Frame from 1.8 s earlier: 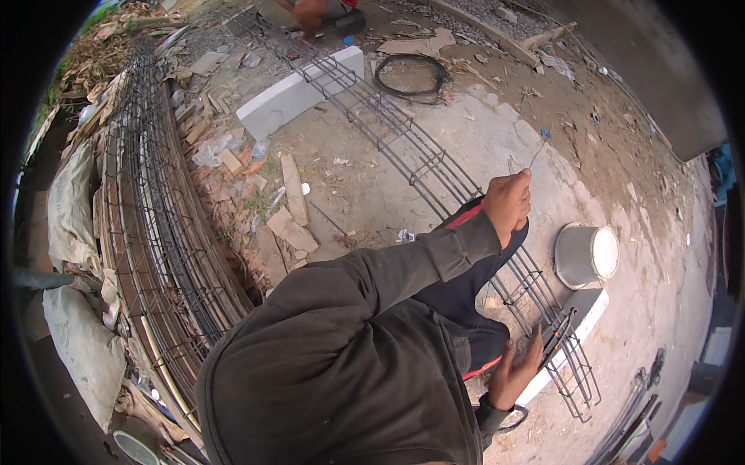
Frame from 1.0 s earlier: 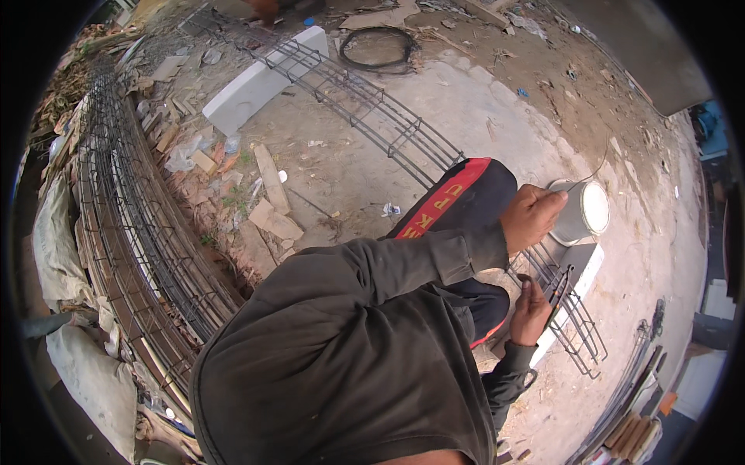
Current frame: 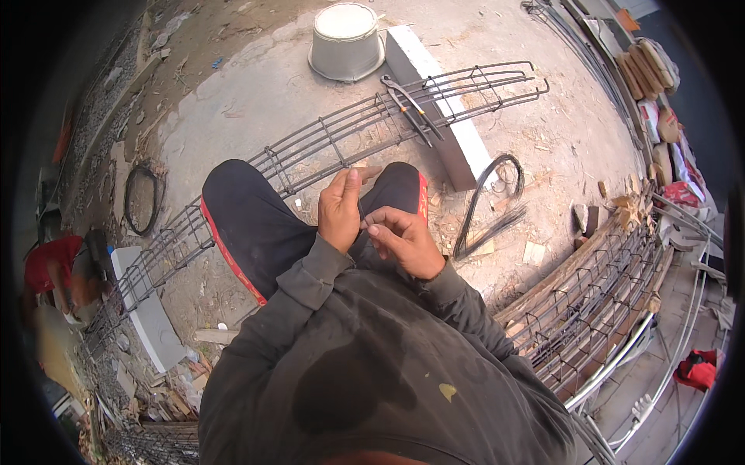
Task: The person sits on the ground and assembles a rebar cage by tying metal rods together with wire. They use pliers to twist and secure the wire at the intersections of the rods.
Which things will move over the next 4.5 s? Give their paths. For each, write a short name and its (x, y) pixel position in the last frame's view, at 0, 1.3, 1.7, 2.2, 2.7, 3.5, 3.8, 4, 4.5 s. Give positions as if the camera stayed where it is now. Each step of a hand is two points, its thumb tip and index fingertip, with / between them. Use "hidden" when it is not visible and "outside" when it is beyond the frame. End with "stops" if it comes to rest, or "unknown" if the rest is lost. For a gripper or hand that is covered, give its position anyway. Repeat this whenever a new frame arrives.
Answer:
looped bundle of black tie wire: (491, 207) (491, 207) (501, 194) (548, 199) (518, 189) stops
short strand of tie wire: (362, 216) (443, 129) (444, 126) stops
left hand: (355, 169)/(376, 169) (448, 121)/(440, 125) stops
right hand: (372, 228)/(365, 232) (451, 144)/(450, 139) (478, 191)/(476, 205) (570, 199)/(567, 204) (510, 191)/(522, 189) (466, 105)/(464, 105) (462, 109)/(459, 100) (460, 126)/(457, 111) (457, 125)/(453, 111)

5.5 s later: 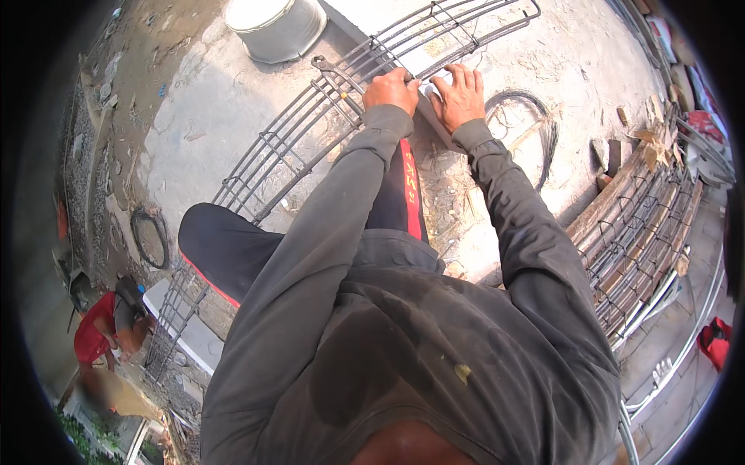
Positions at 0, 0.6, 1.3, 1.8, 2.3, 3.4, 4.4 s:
metal tying pliers: (340, 84) (340, 84) (340, 84) (340, 84) (333, 81) (463, 91) (451, 97)
short strand of tie wire: (419, 81) (416, 83) (419, 83) (432, 80) (406, 85) (436, 72) (419, 81)
left hand: (419, 83)/(405, 80) (417, 84)/(408, 82) (412, 84)/(411, 82) (419, 81)/(413, 79) (328, 143)/(322, 132) (282, 137)/(251, 141) (280, 138)/(250, 142)
right hand: (437, 93)/(436, 75) (443, 173)/(444, 173) (423, 81)/(428, 90) (443, 77)/(448, 84) (344, 102)/(360, 86) (498, 107)/(485, 101) (484, 104)/(484, 84)

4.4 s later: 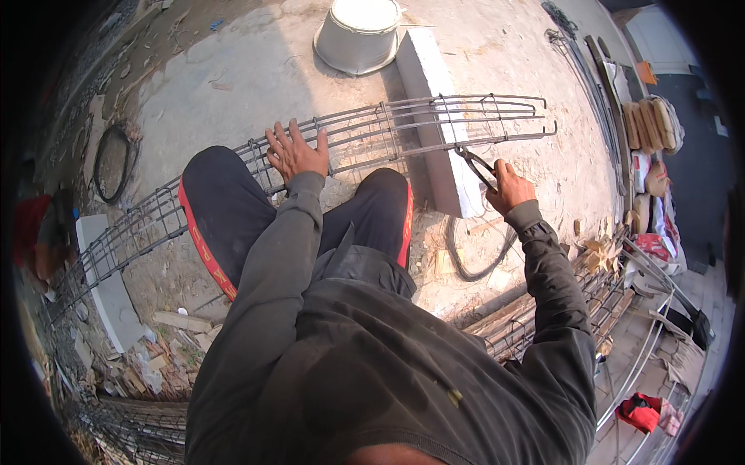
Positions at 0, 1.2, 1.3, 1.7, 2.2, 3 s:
metal tying pliers: (478, 169) (475, 179) (473, 172) (464, 189) (406, 192) (502, 124)
right hand: (495, 184)/(502, 169) (469, 210)/(480, 209) (484, 197)/(496, 186) (472, 194)/(459, 205) (407, 218)/(404, 205) (396, 178)/(389, 174)

